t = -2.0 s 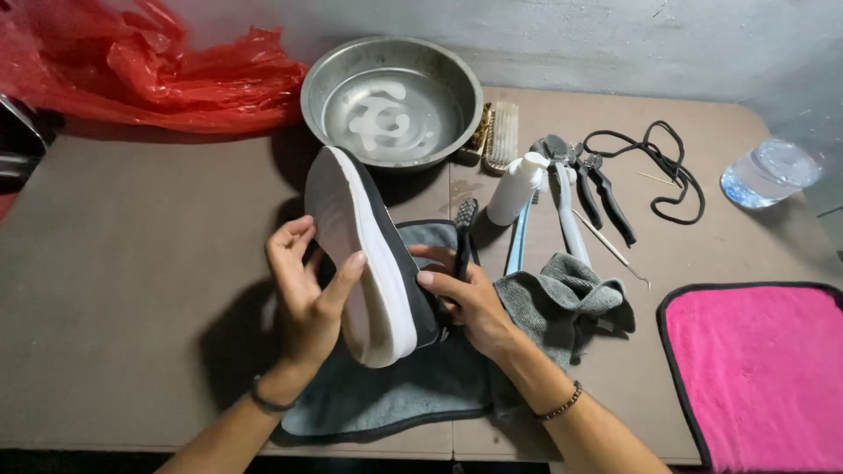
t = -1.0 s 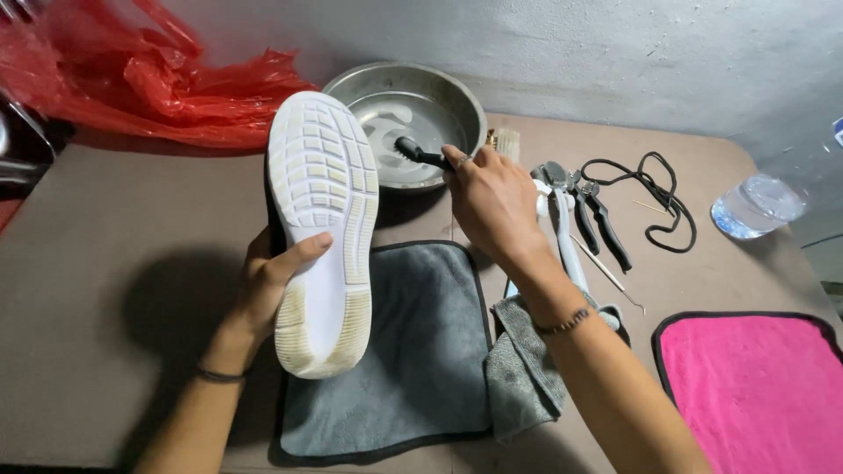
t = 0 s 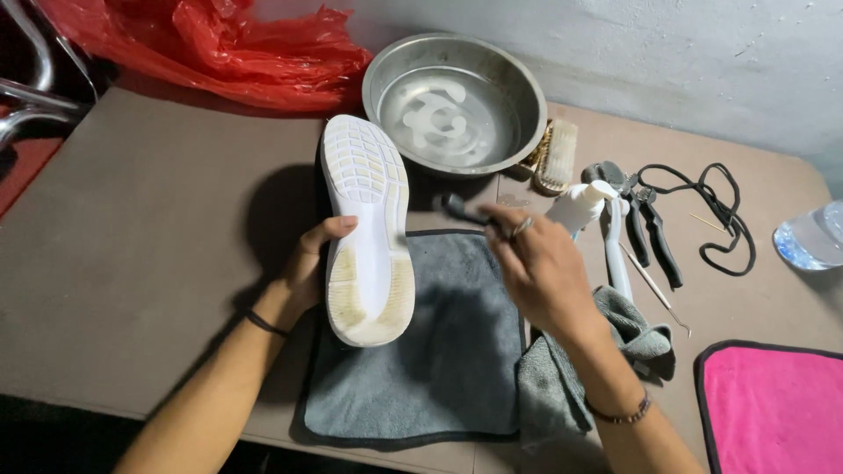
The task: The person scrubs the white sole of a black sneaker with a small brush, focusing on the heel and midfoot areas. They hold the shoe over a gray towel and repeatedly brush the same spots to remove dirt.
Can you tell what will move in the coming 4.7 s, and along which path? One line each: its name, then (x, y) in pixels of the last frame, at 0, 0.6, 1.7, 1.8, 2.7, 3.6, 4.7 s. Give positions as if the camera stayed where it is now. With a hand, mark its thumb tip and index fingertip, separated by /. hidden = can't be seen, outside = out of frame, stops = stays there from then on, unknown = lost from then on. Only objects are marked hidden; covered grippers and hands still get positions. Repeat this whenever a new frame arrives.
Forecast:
black sneaker with white sole: (367, 232) (390, 249) (389, 258) (390, 255) (386, 254) (384, 253) (379, 249)
small black scrubbing brush: (482, 219) (458, 291) (448, 314) (459, 298) (447, 319) (451, 307) (444, 327)
left hand: (363, 208)/(381, 216) (398, 236)/(391, 234) (406, 248)/(393, 235) (405, 243)/(391, 230) (405, 246)/(386, 227) (403, 240)/(380, 223) (392, 237)/(373, 229)
right hand: (492, 230)/(485, 209) (459, 265)/(483, 294) (453, 288)/(475, 315) (471, 270)/(489, 302) (456, 290)/(474, 321) (463, 277)/(483, 310) (451, 299)/(472, 328)

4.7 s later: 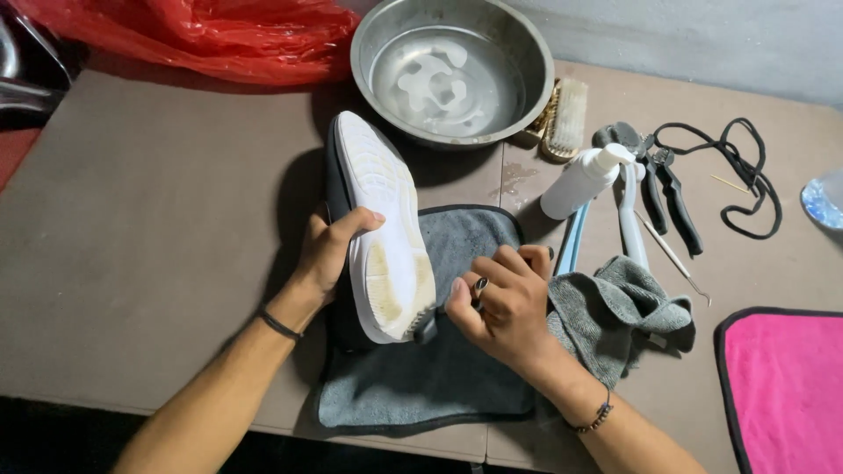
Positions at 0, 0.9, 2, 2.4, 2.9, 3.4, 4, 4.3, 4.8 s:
small black scrubbing brush: (450, 309) (460, 308) (449, 316) (457, 305) (454, 306) (455, 305) (457, 286) stops
left hand: (390, 218)/(371, 210) (394, 232)/(366, 230) (398, 203)/(357, 174) (398, 206)/(355, 175) (401, 204)/(355, 176) (397, 203)/(350, 176) (396, 201)/(357, 178) (394, 200)/(359, 178) (376, 191)/(370, 192)
right hand: (456, 281)/(480, 309) (453, 280)/(482, 298) (445, 293)/(470, 318) (462, 279)/(485, 309) (458, 277)/(482, 308) (448, 276)/(471, 301) (458, 260)/(480, 291) (456, 259)/(478, 289) (451, 255)/(472, 284)

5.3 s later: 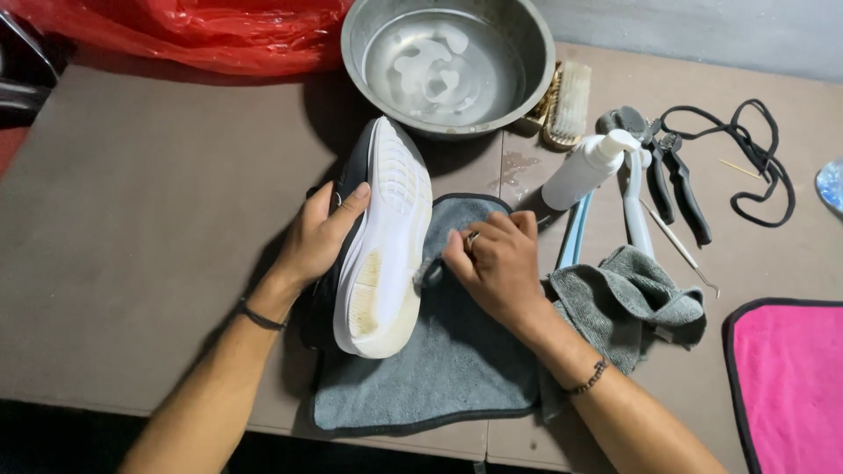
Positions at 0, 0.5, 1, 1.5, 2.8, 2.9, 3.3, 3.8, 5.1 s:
small black scrubbing brush: (450, 262) (455, 259) (449, 269) (441, 279) (438, 287) (436, 294) (434, 298) stops
left hand: (369, 186)/(377, 197) (371, 191)/(377, 208) (374, 192)/(380, 207) (373, 192)/(380, 206) (375, 193)/(377, 215) stops
right hand: (453, 232)/(470, 265) (459, 232)/(475, 269) (446, 244)/(465, 276) (435, 255)/(459, 285) (436, 258)/(459, 291) (436, 264)/(458, 297) (431, 267)/(453, 298) stops

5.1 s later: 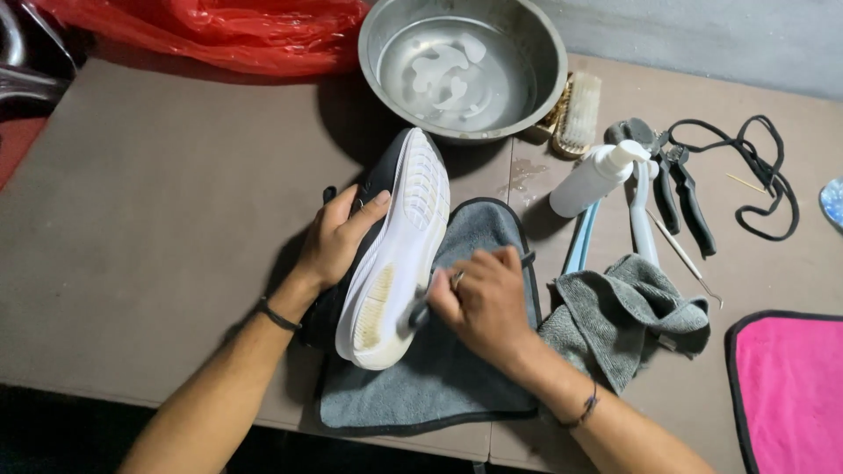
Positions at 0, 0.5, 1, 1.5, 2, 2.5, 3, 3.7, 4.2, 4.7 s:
small black scrubbing brush: (440, 302) (430, 328) (434, 308) (451, 292) (458, 278) (446, 293) (441, 311) (452, 299) (461, 296) (453, 307)
right hand: (439, 274)/(459, 303) (423, 298)/(452, 330) (437, 281)/(456, 310) (453, 263)/(467, 296) (458, 251)/(476, 282) (447, 266)/(465, 298) (439, 283)/(461, 310) (439, 270)/(469, 298) (455, 266)/(478, 289) (441, 279)/(469, 309)

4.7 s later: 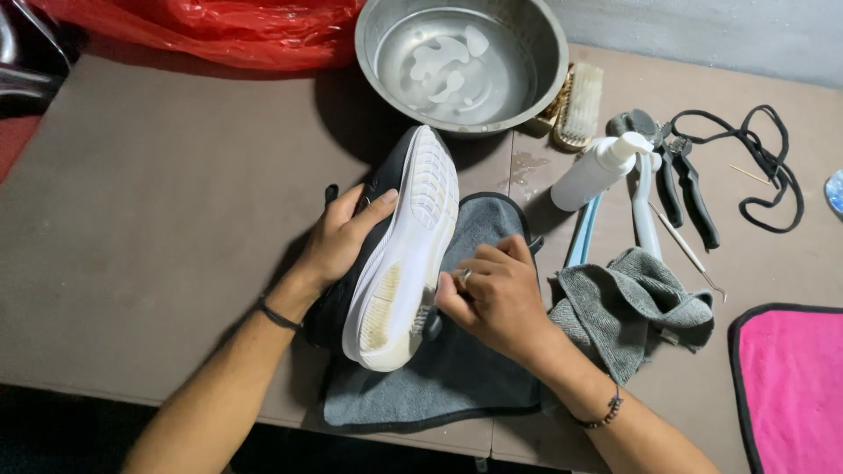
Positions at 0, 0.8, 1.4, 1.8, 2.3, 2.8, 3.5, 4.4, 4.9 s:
black sneaker with white sole: (393, 249) (393, 249) (393, 250) (393, 252) (394, 253) (386, 254) (309, 161) (329, 166) (328, 168)
small black scrubbing brush: (452, 304) (452, 298) (451, 294) (453, 293) (457, 293) (486, 248) (468, 251) (450, 252) (452, 248)
left hand: (402, 191)/(400, 213) (406, 193)/(402, 211) (406, 194)/(400, 215) (408, 196)/(401, 217) (412, 199)/(401, 221) (392, 195)/(402, 210) (260, 163)/(289, 134) (361, 229)/(329, 147) (356, 227)/(323, 151)
right hand: (439, 276)/(468, 305) (440, 265)/(464, 296) (441, 260)/(467, 293) (445, 262)/(468, 295) (453, 263)/(471, 294) (484, 249)/(476, 238) (472, 253)/(463, 239) (466, 270)/(447, 236) (467, 266)/(447, 231)

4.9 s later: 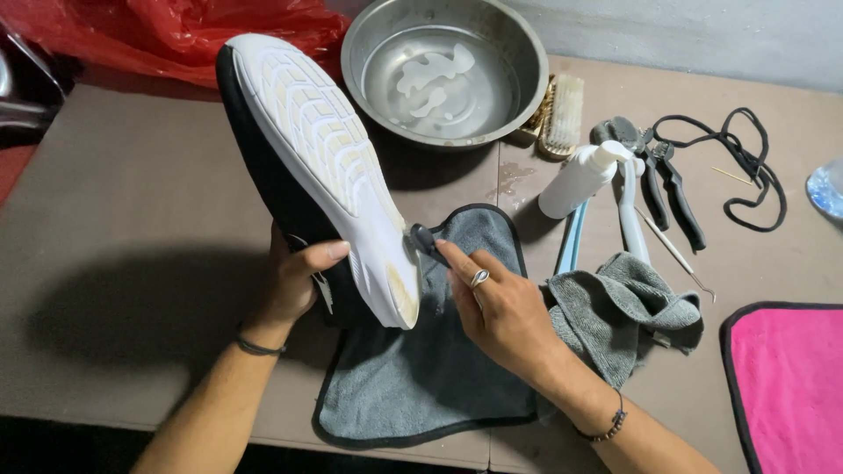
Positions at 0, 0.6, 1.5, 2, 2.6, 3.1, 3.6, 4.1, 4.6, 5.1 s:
black sneaker with white sole: (319, 184) (314, 188) (315, 194) (316, 194) (313, 194) (316, 194) (316, 193) (315, 192) (312, 192) (303, 192)
small black scrubbing brush: (443, 258) (442, 262) (438, 274) (443, 264) (437, 273) (440, 268) (435, 278) (437, 276) stops
left hand: (347, 242)/(314, 168) (327, 245)/(310, 182) (313, 254)/(324, 230) (318, 251)/(326, 208) (315, 250)/(322, 207) (317, 252)/(325, 200) (317, 247)/(322, 206) (312, 243)/(322, 203) (314, 244)/(320, 198) (302, 239)/(310, 195)
right hand: (458, 275)/(437, 242) (459, 281)/(435, 247) (452, 295)/(438, 259) (456, 284)/(444, 247) (451, 294)/(438, 255) (452, 290)/(439, 251) (448, 300)/(436, 261) (448, 300)/(438, 259) stops

